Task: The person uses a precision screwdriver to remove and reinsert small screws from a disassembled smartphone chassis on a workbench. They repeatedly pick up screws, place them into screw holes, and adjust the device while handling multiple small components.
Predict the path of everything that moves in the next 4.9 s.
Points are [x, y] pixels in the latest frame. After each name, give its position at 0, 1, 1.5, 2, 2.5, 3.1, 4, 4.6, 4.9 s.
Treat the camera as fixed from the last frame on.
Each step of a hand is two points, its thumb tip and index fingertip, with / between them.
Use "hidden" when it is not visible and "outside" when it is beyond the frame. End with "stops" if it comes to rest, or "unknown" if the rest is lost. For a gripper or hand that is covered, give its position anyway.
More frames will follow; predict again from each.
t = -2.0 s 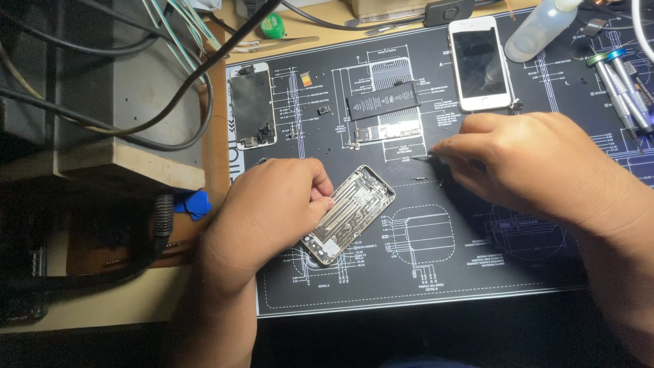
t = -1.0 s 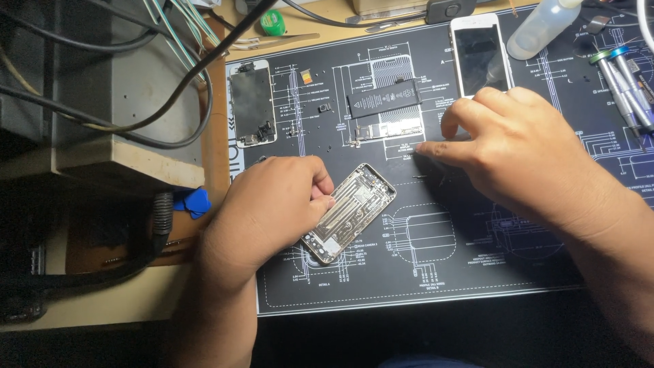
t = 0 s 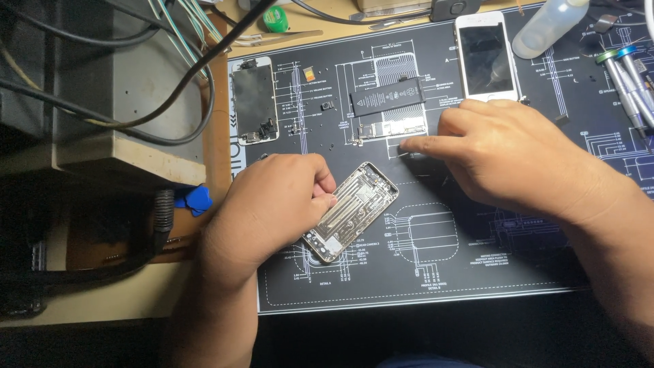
silver precision screwdriver: hidden hidden hidden hidden [381, 197] [360, 205] stops
left hand: [325, 198]/[328, 195] [328, 200]/[327, 196] [324, 198]/[329, 197] [321, 198]/[329, 196] [326, 204]/[326, 193] [323, 212]/[325, 195] stops
right hand: [450, 152]/[411, 144] [453, 153]/[406, 147] [455, 151]/[407, 146] [455, 149]/[406, 140] [402, 205]/[375, 185] [380, 215]/[358, 195] [376, 215]/[356, 196] stops

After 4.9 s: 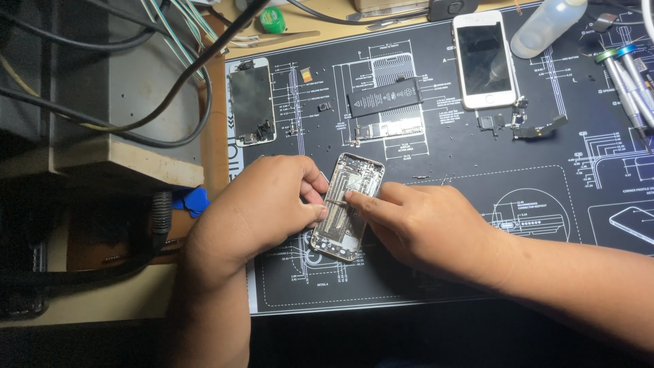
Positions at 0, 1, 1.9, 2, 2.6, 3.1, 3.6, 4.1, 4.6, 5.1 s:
silver smartphone chassis: [346, 206] [347, 207] [347, 206] [346, 209] [345, 209] [344, 210] [354, 230] [357, 227] stops
silver precision screwdriver: [352, 205] [352, 207] [350, 206] [349, 208] [349, 211] [356, 209] [451, 148] [516, 90] [516, 82] [521, 82]
left hand: [321, 214]/[322, 195] [317, 211]/[323, 195] [322, 215]/[322, 194] [316, 205]/[321, 196] [319, 206]/[321, 197] [317, 194]/[322, 192] [333, 204]/[341, 208] [339, 185]/[345, 184] [348, 185]/[345, 188] [375, 200]/[365, 201]
right hand: [370, 217]/[352, 199] [361, 215]/[354, 197] [363, 210]/[372, 207] [366, 210]/[366, 199] [362, 216]/[360, 202] [370, 216]/[379, 213] [447, 155]/[457, 160] [527, 94]/[501, 108] [489, 99]/[505, 106] [489, 91]/[525, 116]

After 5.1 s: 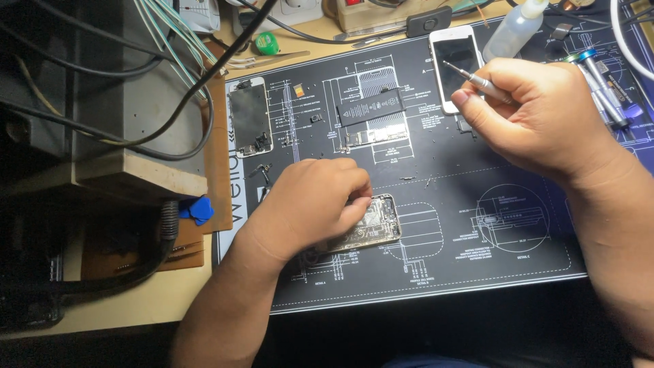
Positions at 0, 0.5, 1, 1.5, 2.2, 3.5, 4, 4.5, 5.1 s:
silver smartphone chassis: [353, 225] [356, 222] [351, 224] [332, 228] [331, 224] [331, 225] [337, 232] [348, 233] [372, 227]
silver precision screwdriver: [486, 87] [494, 84] [491, 89] [493, 85] [482, 96] [479, 99] [478, 99] [477, 100] [411, 198]
left hand: [365, 199]/[356, 201] [363, 193]/[354, 195] [349, 189]/[362, 180] [340, 186]/[336, 182] [315, 173]/[316, 183] [324, 185]/[321, 180] [319, 196]/[313, 195] [306, 190]/[310, 201] [314, 210]/[319, 190]
right hand: [460, 96]/[493, 116] [468, 92]/[491, 106] [466, 98]/[481, 107] [468, 95]/[483, 104] [460, 105]/[477, 115] [454, 108]/[477, 117] [452, 107]/[475, 117] [454, 108]/[476, 118] [397, 247]/[427, 202]

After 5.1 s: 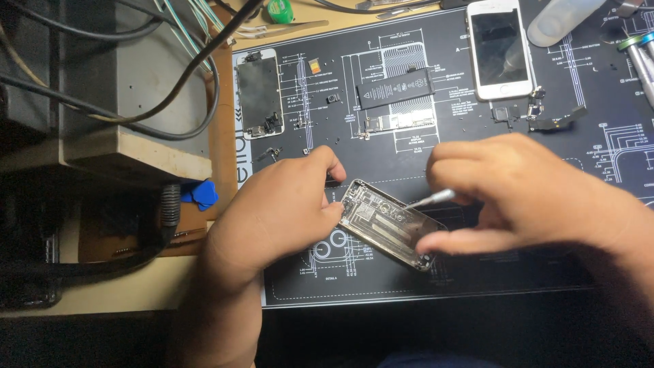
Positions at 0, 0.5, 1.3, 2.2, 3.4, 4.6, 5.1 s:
silver precision screwdriver: [441, 196] [404, 221] [518, 104] [543, 78] [473, 123] [487, 127] [490, 129]
small metal bracket: [434, 171] [434, 171] [434, 171] [435, 173] [423, 153] [429, 152] [435, 167]
left hand: [330, 203]/[335, 180] [331, 190]/[343, 189] [335, 233]/[360, 202] [429, 171]/[415, 175] [416, 158]/[415, 154] [428, 161]/[421, 162] [440, 182]/[433, 170]
right hand: [423, 249]/[460, 201] [406, 256]/[432, 219] [489, 123]/[538, 125] [509, 84]/[514, 82] [431, 147]/[445, 165] [439, 153]/[440, 160] [447, 166]/[443, 170]

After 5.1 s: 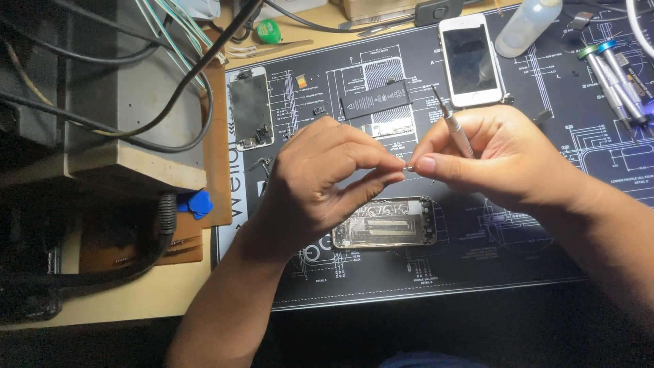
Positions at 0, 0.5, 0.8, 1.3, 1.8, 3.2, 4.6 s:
silver precision screwdriver: [456, 131] [464, 151] [464, 151] [467, 156] [465, 157] [465, 149] [455, 149]
small metal bracket: [409, 168] [416, 196] [420, 200] [421, 203] [423, 207] [419, 193] [409, 177]
left hand: [404, 178]/[398, 167] [399, 187]/[403, 182] [408, 198]/[407, 191] [411, 197]/[411, 194] [410, 204]/[413, 200] [415, 191]/[411, 179] [411, 175]/[402, 164]
right hand: [419, 166]/[417, 171] [427, 203]/[422, 193] [429, 206]/[421, 194] [430, 207]/[424, 197] [431, 211]/[425, 203] [430, 186]/[424, 193] [416, 178]/[417, 181]

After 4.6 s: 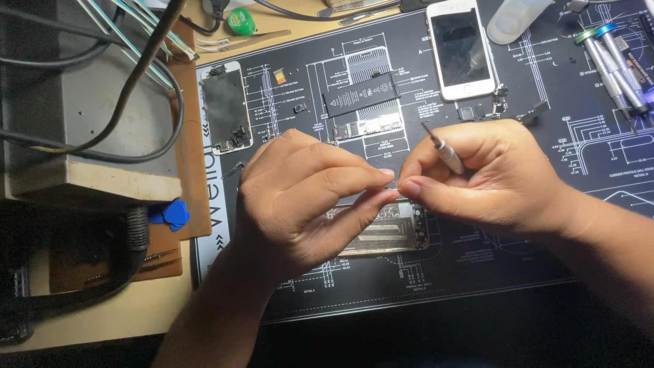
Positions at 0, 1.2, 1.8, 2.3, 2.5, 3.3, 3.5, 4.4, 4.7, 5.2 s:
silver precision screwdriver: [447, 154] [379, 189] [376, 192] [371, 194] [368, 192] [366, 188] [365, 188] [459, 126] [470, 149] [453, 167]
small metal bracket: [396, 187] [356, 204] [357, 202] [352, 205] [348, 205] [346, 207] [344, 206] hidden hidden hidden
left hand: [397, 190]/[387, 179] [345, 207]/[342, 215] [348, 204]/[342, 210] [344, 207]/[342, 211] [334, 208]/[342, 204] [326, 205]/[328, 214] [320, 209]/[334, 206] [331, 201]/[343, 198] [328, 198]/[347, 200] [336, 200]/[347, 204]
right hand: [404, 187]/[405, 190] [371, 200]/[378, 201] [366, 202]/[375, 204] [360, 208]/[369, 208] [361, 207]/[367, 206] [358, 203]/[388, 205] [359, 203]/[389, 204] [447, 150]/[441, 138] [465, 163]/[442, 155] [463, 176]/[437, 164]

